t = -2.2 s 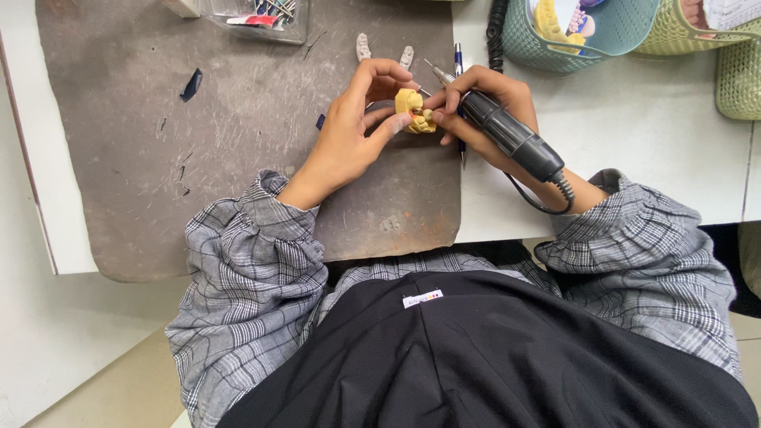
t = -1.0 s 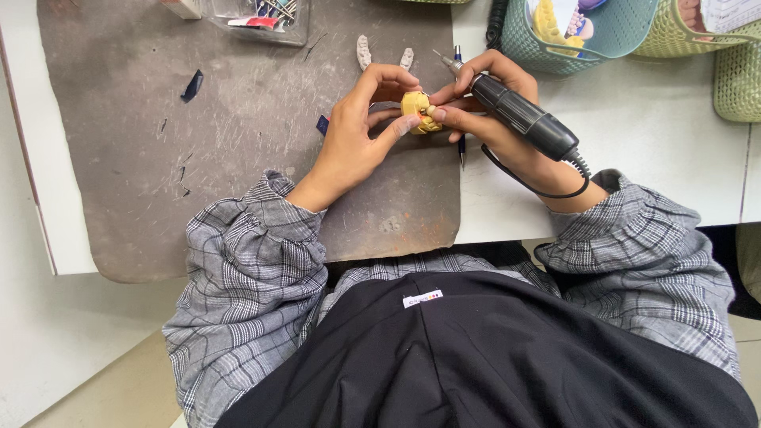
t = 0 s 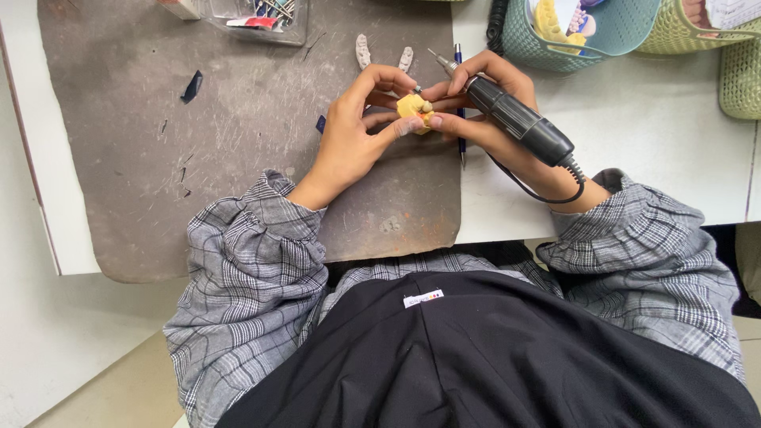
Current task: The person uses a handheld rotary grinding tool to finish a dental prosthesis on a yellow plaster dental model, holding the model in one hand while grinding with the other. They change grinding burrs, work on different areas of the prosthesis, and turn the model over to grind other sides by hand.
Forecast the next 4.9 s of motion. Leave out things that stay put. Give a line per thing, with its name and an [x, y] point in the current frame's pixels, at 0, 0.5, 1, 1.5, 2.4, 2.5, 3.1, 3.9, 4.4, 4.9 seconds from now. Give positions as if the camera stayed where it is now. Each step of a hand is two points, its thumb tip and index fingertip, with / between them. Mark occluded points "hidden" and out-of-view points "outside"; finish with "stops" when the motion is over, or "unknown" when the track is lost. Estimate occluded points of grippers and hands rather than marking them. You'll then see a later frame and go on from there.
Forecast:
black rotary grinding handpiece: [514, 118] [503, 127] [496, 128] [498, 162] [499, 170] [499, 170] [497, 170] [494, 172] [499, 171] [488, 170]
small yellow plaster dental model: [414, 113] [415, 112] [414, 110] [424, 122] [425, 131] [425, 131] [423, 131] [432, 121] [433, 109] [427, 107]
left hand: [417, 121]/[406, 85] [421, 129]/[416, 98] [420, 129]/[419, 96] [431, 153]/[424, 100] [431, 160]/[415, 110] [433, 160]/[414, 109] [432, 158]/[426, 104] [434, 158]/[413, 134] [412, 155]/[418, 144] [423, 153]/[420, 138]
right hand: [437, 115]/[455, 89] [430, 125]/[453, 94] [428, 128]/[451, 97] [435, 137]/[462, 117] [438, 148]/[463, 132] [437, 147]/[463, 133] [437, 145]/[466, 133] [436, 145]/[467, 142] [436, 138]/[472, 133] [431, 135]/[465, 134]

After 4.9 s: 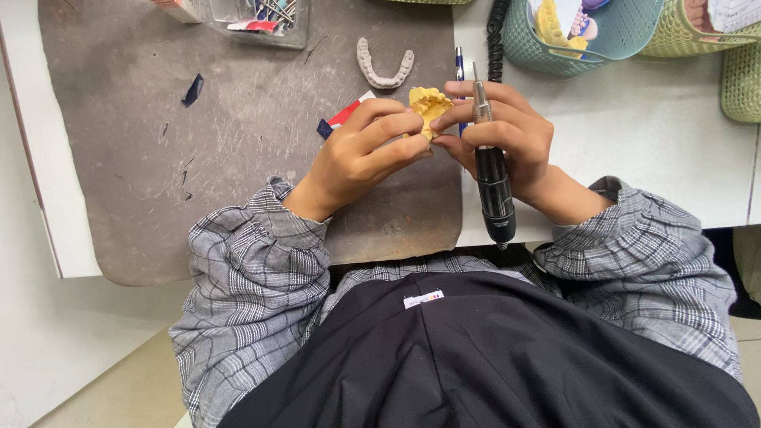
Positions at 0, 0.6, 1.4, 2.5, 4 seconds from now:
black rotary grinding handpiece: [491, 172] [496, 167] [473, 162] [472, 120] [439, 116]
small yellow plaster dental model: [429, 109] [425, 120] [412, 135] [426, 108] [409, 112]
left hand: [425, 155]/[423, 141] [425, 155]/[425, 122] [421, 161]/[417, 121] [426, 126]/[423, 96] [413, 133]/[405, 105]
right hand: [433, 138]/[468, 136] [440, 127]/[462, 124] [432, 137]/[439, 130] [455, 80]/[467, 78] [457, 94]/[428, 83]

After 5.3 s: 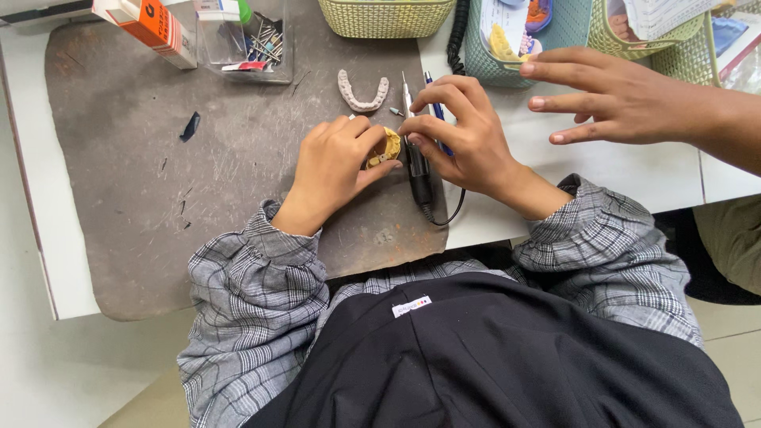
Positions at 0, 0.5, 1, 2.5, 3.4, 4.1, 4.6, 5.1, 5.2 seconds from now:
yellow plaster full-arch dental model: [501, 45] [501, 45] [499, 32] [381, 131] [407, 149] [409, 157] [411, 157] [406, 154] [406, 153]
small ivory tooth crown: hidden hidden hidden hidden [461, 187] [438, 151] [430, 147] [429, 149] hidden
left hand: [395, 167]/[382, 141] [397, 163]/[386, 139] [389, 164]/[382, 133] [375, 137]/[368, 120] [388, 150]/[383, 134] [392, 158]/[390, 143] [401, 166]/[394, 148] [408, 171]/[400, 149] [409, 173]/[399, 149]
right hand: [415, 134]/[406, 126] [499, 54]/[484, 47] [503, 45]/[499, 7] [453, 213]/[448, 203] [464, 188]/[467, 175] [446, 156]/[452, 143] [437, 152]/[441, 137] [434, 155]/[435, 142] [433, 158]/[434, 144]

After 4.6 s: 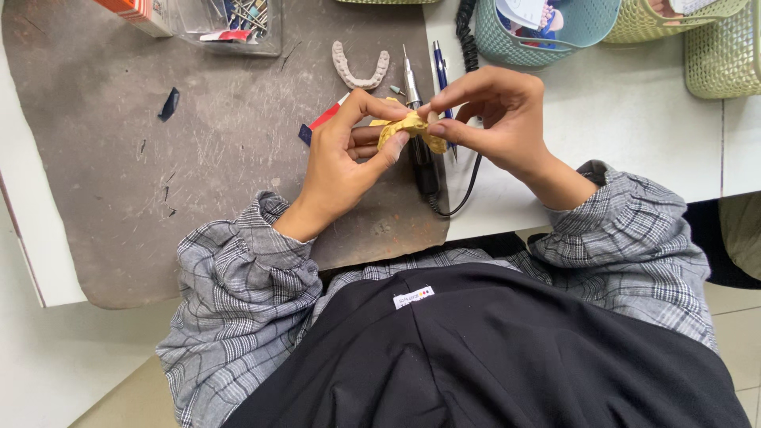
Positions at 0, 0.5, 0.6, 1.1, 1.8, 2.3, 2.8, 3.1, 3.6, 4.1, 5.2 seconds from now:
yellow plaster full-arch dental model: [411, 128] [407, 125] [407, 124] [409, 122] [423, 135] [422, 136] [396, 139] [397, 140] [411, 152] [412, 180] [417, 164]
small ivory tooth crown: [433, 118] [431, 120] hidden hidden hidden hidden hidden hidden [424, 147] [420, 171] hidden
left hand: [401, 138]/[394, 118] [408, 143]/[400, 119] [409, 145]/[399, 119] [411, 149]/[392, 123] [415, 168]/[401, 147] [415, 172]/[400, 162] [414, 171]/[388, 168] [419, 177]/[383, 162] [418, 174]/[389, 127] [432, 205]/[410, 154] [415, 188]/[408, 182]
right hand: [440, 124]/[445, 107] [437, 127]/[438, 113] [435, 129]/[437, 115] [429, 126]/[434, 113] [437, 153]/[442, 110] [435, 166]/[437, 102] [424, 174]/[439, 135] [424, 166]/[437, 125] [440, 161]/[451, 121] [446, 180]/[450, 145] [423, 199]/[428, 159]

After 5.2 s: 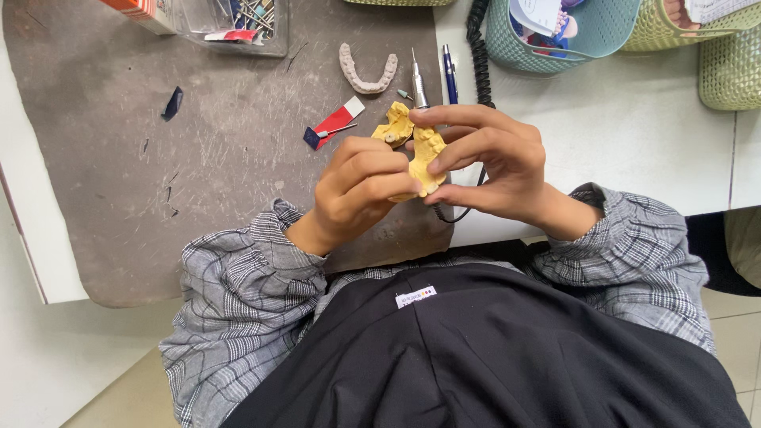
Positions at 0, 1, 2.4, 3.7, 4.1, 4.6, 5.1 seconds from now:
yellow plaster full-arch dental model: [424, 163] [424, 186] [419, 180] [419, 163] [416, 172] [423, 177] [418, 172]
small ivory tooth crown: hidden hidden hidden [423, 143] [429, 157] [437, 174] [426, 183]
left hand: [421, 187]/[414, 181] [406, 201]/[411, 212] [419, 197]/[438, 198] [434, 176]/[418, 130] [431, 169]/[418, 141] [422, 165]/[427, 157] [427, 195]/[415, 142]
right hand: [430, 198]/[436, 158] [432, 211]/[462, 164] [449, 175]/[420, 153] [445, 165]/[431, 134] [442, 168]/[440, 142] [435, 184]/[450, 155] [427, 185]/[443, 160]

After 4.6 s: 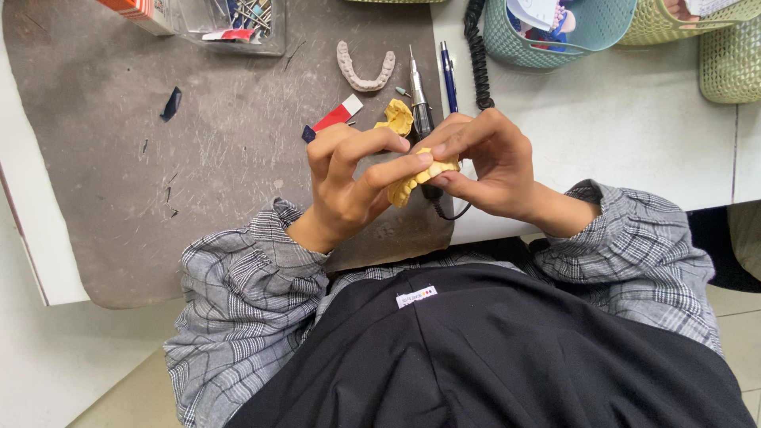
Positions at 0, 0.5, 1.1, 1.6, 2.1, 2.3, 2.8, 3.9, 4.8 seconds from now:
yellow plaster full-arch dental model: [422, 174] [417, 169] [422, 170] [435, 167] [440, 155] [440, 151] [433, 143] [413, 136] [407, 137]
small ivory tooth crown: [436, 170] [425, 179] [430, 184] hidden hidden hidden hidden [423, 160] [427, 145]
left hand: [421, 162]/[426, 154] [426, 191]/[413, 139] [419, 190]/[420, 157] [425, 193]/[420, 162] [426, 187]/[415, 166] [429, 187]/[415, 168] [426, 179]/[402, 129] [422, 174]/[415, 103] [424, 170]/[403, 101]
right hand: [434, 181]/[449, 151] [426, 182]/[442, 156] [421, 176]/[444, 161] [435, 183]/[457, 168] [433, 176]/[456, 156] [443, 178]/[456, 156] [449, 171]/[472, 98] [432, 165]/[458, 59] [438, 147]/[462, 72]

